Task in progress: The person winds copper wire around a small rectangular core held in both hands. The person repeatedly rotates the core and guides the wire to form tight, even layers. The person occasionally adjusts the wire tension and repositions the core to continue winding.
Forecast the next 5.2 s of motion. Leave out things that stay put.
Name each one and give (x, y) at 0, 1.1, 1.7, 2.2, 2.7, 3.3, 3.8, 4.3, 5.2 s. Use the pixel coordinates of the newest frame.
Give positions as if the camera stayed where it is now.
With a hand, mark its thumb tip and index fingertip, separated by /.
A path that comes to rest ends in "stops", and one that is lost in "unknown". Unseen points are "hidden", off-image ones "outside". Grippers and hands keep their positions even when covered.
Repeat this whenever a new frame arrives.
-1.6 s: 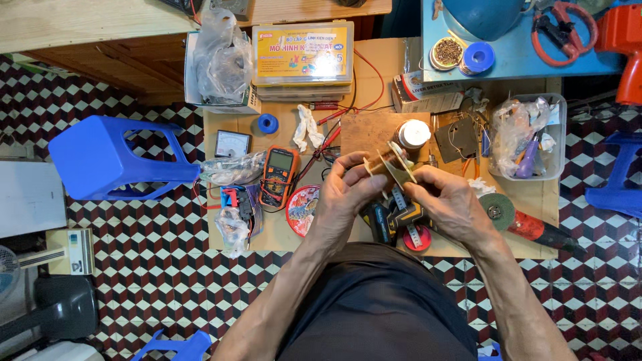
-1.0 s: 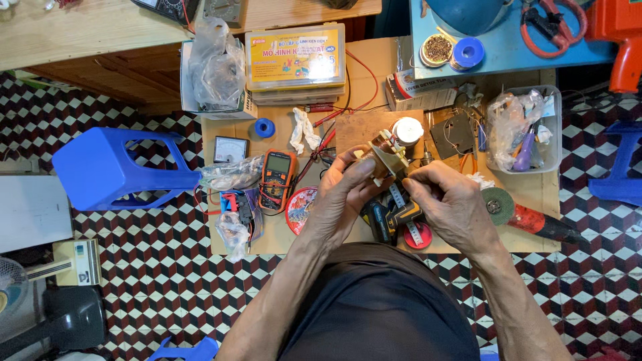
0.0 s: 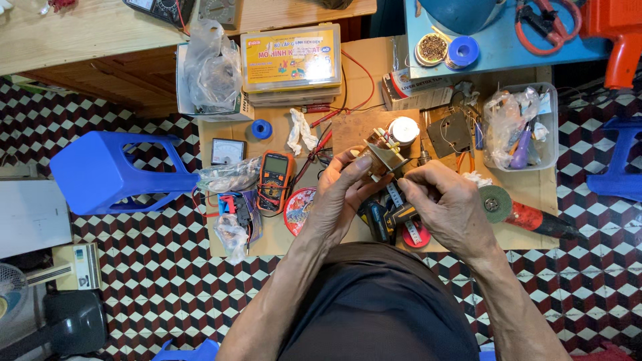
small rectangular bobbin wound with copper wire: (384, 153) (384, 174) (389, 184) (403, 194) (381, 146) (387, 149) (389, 171) (388, 179) (402, 185)
left hand: (362, 162)/(362, 149) (385, 197)/(370, 156) (390, 209)/(378, 163) (392, 222)/(384, 172) (363, 158)/(356, 141) (378, 162)/(362, 140) (390, 190)/(375, 151) (386, 201)/(377, 158) (388, 211)/(387, 164)
right hand: (403, 186)/(407, 184) (396, 168)/(402, 159) (395, 164)/(398, 154) (400, 162)/(402, 158) (405, 177)/(405, 173) (410, 176)/(412, 175) (398, 160)/(398, 143) (396, 163)/(396, 150) (399, 154)/(396, 155)

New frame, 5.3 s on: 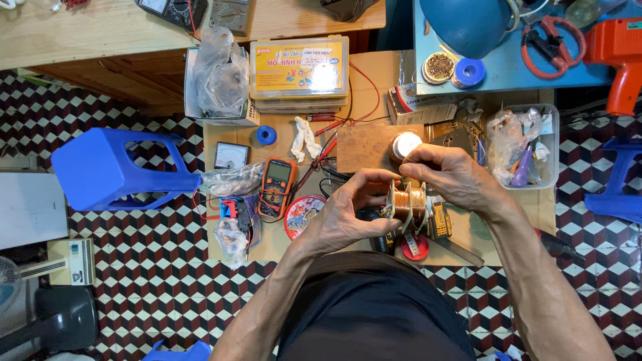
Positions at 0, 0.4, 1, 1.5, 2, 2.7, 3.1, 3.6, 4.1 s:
small rectangular bobbin wound with copper wire: (407, 201) (409, 201) (390, 158) (403, 146) (423, 148) (407, 140) (416, 166) (431, 180) (436, 181)
left hand: (395, 227)/(395, 179) (397, 226)/(391, 176) (373, 169)/(364, 145) (391, 162)/(371, 136) (417, 167)/(390, 144) (403, 155)/(376, 134) (422, 188)/(397, 148) (427, 202)/(409, 159) (434, 210)/(417, 165)
right hand: (405, 170)/(402, 172) (405, 180)/(399, 183) (416, 192)/(419, 190) (436, 177)/(439, 176) (467, 179)/(467, 174) (451, 172)/(452, 169) (443, 157)/(449, 147) (432, 145)/(438, 136) (430, 154)/(423, 157)

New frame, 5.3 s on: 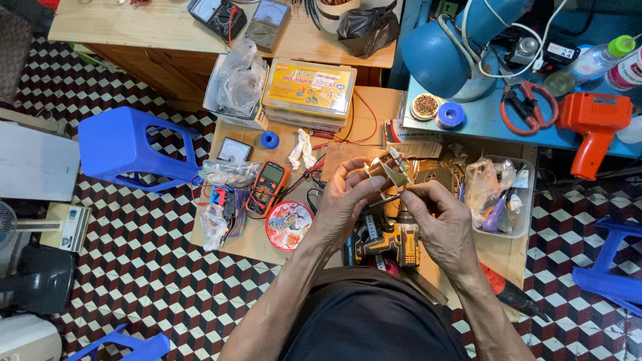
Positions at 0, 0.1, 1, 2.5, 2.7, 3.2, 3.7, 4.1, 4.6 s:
small rectangular bobbin wound with copper wire: (387, 170) (388, 171) (384, 172) (384, 205) (385, 207) (392, 215) (390, 217) (391, 208) (382, 174)
left hand: (376, 181)/(366, 161) (375, 182)/(365, 162) (380, 187)/(362, 162) (382, 220)/(374, 183) (380, 226)/(375, 187) (381, 236)/(379, 192) (380, 240)/(377, 195) (379, 230)/(375, 189) (364, 183)/(366, 168)
right hand: (405, 197)/(404, 197) (405, 196)/(404, 196) (403, 194)/(403, 195) (391, 189)/(395, 183) (392, 189)/(393, 181) (393, 182)/(394, 174) (389, 186)/(387, 179) (395, 190)/(387, 193) (405, 197)/(399, 198)

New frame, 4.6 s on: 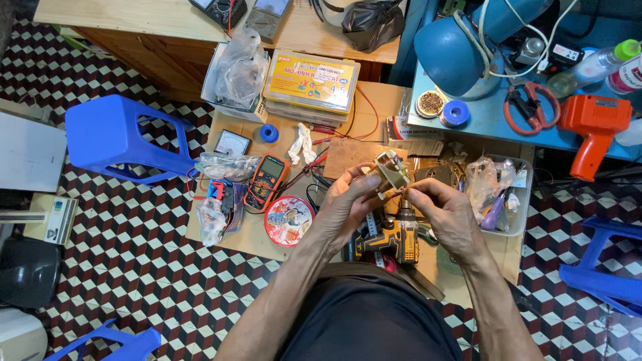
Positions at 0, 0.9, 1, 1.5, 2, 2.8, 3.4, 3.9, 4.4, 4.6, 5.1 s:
small rectangular bobbin wound with copper wire: (389, 170) (389, 167) (388, 167) (386, 167) (391, 192) (394, 201) (401, 209) (398, 197) (383, 168) stops
left hand: (372, 179)/(372, 165) (371, 175)/(374, 164) (372, 175)/(375, 164) (384, 182)/(363, 157) (387, 203)/(374, 174) (388, 217)/(380, 181) (391, 234)/(387, 188) (389, 217)/(378, 175) (368, 179)/(360, 161) (368, 181)/(359, 162) (373, 184)/(360, 160)
right hand: (411, 194)/(404, 195) (409, 193)/(409, 193) (408, 192)/(408, 192) (410, 188)/(412, 188) (401, 160)/(404, 154) (397, 166)/(399, 164) (398, 178)/(397, 178) (396, 196)/(389, 188) (405, 197)/(406, 196) (405, 197)/(406, 196) (400, 193)/(402, 195)

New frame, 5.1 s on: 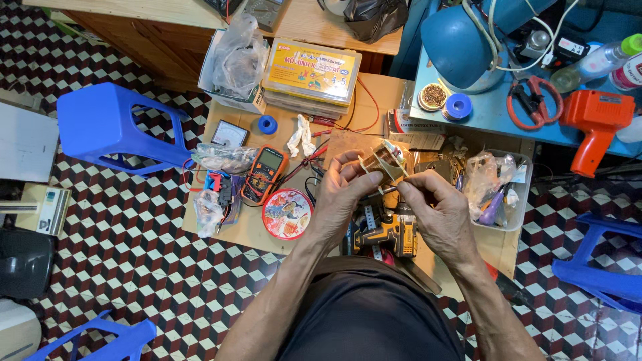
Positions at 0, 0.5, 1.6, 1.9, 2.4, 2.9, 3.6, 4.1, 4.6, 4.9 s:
small rectangular bobbin wound with copper wire: (384, 163) (381, 169) (349, 153) (343, 149) (340, 152) (357, 171) (372, 203) (382, 219) (378, 196) (363, 161)
left hand: (375, 177)/(361, 153) (381, 183)/(364, 152) (340, 163)/(325, 147) (331, 157)/(335, 147) (325, 160)/(330, 152) (351, 180)/(339, 156) (371, 221)/(361, 181) (373, 245)/(368, 196) (365, 222)/(357, 176) (347, 170)/(346, 151)
right hand: (402, 187)/(403, 189) (402, 181)/(406, 176) (389, 187)/(390, 182) (391, 188)/(390, 180) (390, 198)/(389, 190) (381, 206)/(380, 188) (383, 190)/(381, 176) (386, 192)/(385, 182) (388, 186)/(381, 183) (397, 187)/(392, 183)

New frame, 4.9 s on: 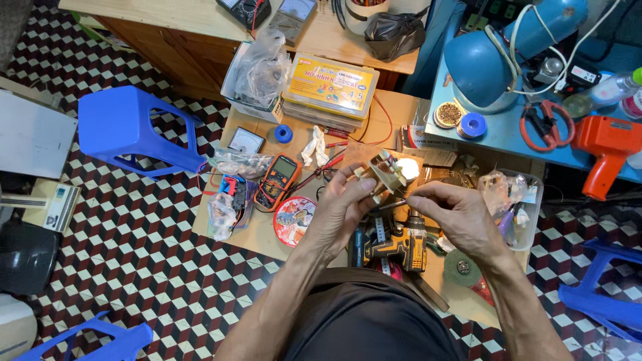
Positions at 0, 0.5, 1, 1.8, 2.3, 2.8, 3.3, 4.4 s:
small rectangular bobbin wound with copper wire: (383, 174) (387, 168) (397, 170) (393, 184) (391, 190) (388, 192) (391, 200) (410, 218)
left hand: (369, 183)/(366, 165) (372, 172)/(380, 167) (384, 175)/(380, 167) (393, 189)/(378, 171) (392, 198)/(375, 172) (393, 204)/(376, 170) (394, 221)/(380, 178) (400, 247)/(395, 197)
right hand: (415, 202)/(410, 198) (423, 199)/(419, 193) (419, 194)/(417, 184) (412, 182)/(417, 176) (413, 187)/(412, 175) (411, 186)/(416, 178) (409, 185)/(413, 172) (409, 181)/(405, 177)

